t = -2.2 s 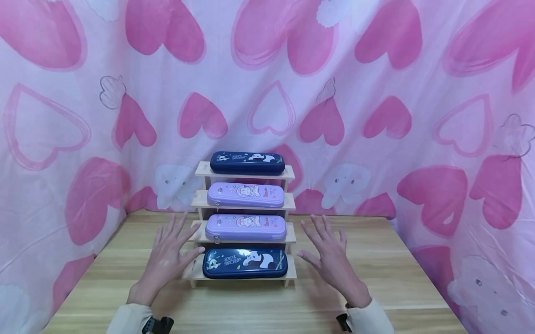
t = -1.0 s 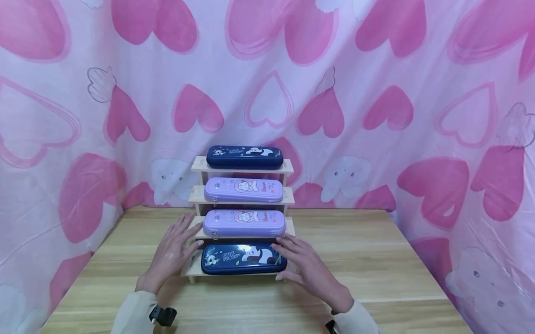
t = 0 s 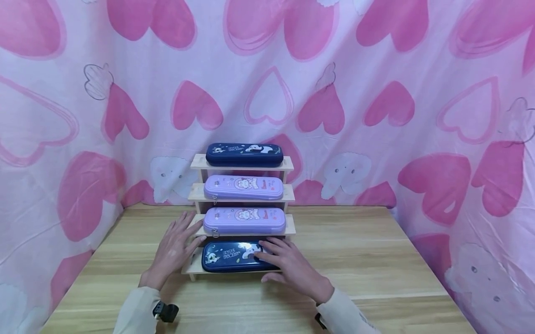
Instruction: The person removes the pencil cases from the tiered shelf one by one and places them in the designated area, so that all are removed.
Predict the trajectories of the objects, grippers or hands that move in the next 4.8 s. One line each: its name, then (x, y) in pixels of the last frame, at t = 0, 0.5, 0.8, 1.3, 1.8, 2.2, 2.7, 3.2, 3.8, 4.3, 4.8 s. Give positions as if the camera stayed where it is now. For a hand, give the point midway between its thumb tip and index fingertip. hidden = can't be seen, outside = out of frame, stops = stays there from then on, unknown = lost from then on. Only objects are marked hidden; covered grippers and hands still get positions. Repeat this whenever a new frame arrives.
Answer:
navy panda pencil case: (244, 256) (244, 256) (244, 256) (244, 256) (243, 255) (243, 255) (244, 256) (247, 258) (256, 258) (263, 251) (271, 237)
right hand: (256, 270) (251, 269) (250, 269) (249, 269) (247, 268) (247, 268) (248, 269) (253, 271) (262, 274) (270, 267) (282, 256)

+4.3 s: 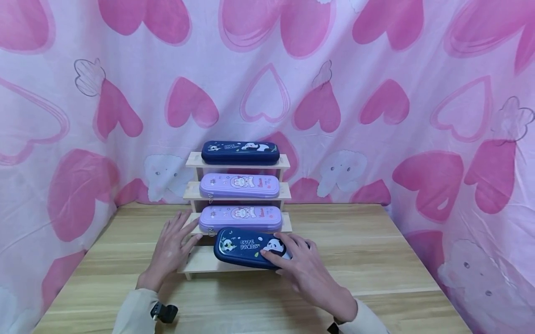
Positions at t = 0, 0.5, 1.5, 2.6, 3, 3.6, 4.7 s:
navy panda pencil case: (260, 250) (267, 236) (298, 219) (320, 215) (320, 219) (316, 223) (306, 229)
right hand: (267, 266) (278, 254) (305, 236) (325, 228) (324, 229) (319, 230) (306, 231)

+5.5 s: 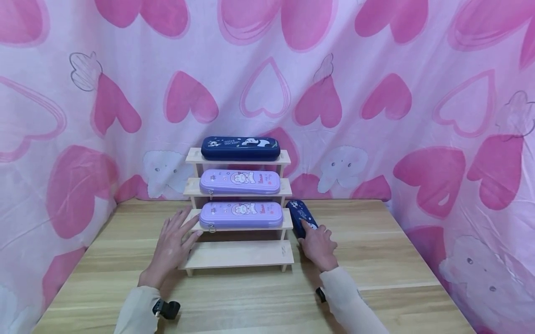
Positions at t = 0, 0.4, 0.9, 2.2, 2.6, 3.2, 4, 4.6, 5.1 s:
right hand: (302, 230) (299, 231) (297, 232) (296, 233) (298, 228) (293, 222) (271, 221) (261, 223) (253, 223)

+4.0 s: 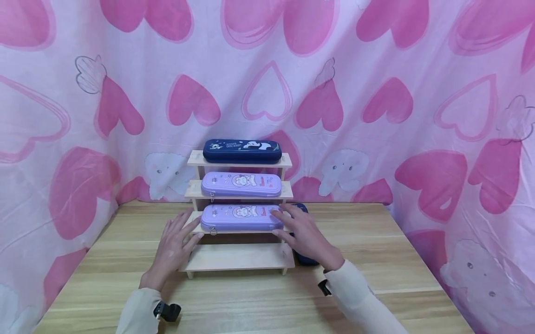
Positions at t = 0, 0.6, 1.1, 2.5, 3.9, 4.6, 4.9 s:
right hand: (272, 224) (262, 226) (254, 225) (245, 224) (244, 225) (248, 227) (249, 229)

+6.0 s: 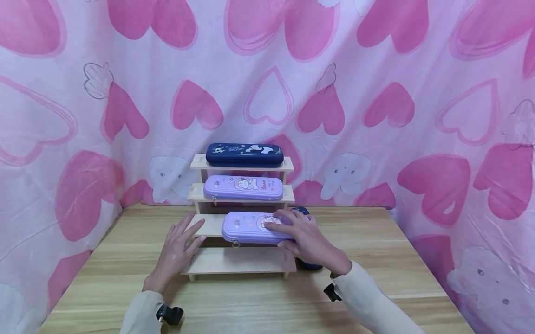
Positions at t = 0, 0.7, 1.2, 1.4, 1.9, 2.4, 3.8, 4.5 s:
purple cartoon pencil case: (266, 228) (287, 228) (301, 228) (306, 226) (321, 225) (333, 223) (340, 227) (334, 232)
right hand: (271, 236) (294, 237) (308, 237) (315, 236) (330, 235) (343, 234) (345, 230) (338, 234)

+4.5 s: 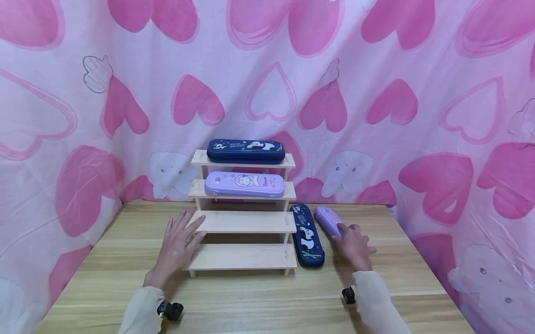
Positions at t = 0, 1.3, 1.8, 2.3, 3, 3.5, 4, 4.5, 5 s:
right hand: (339, 231) (330, 235) (329, 235) (330, 235) (316, 201) (296, 189) (281, 186) (267, 186) (259, 186)

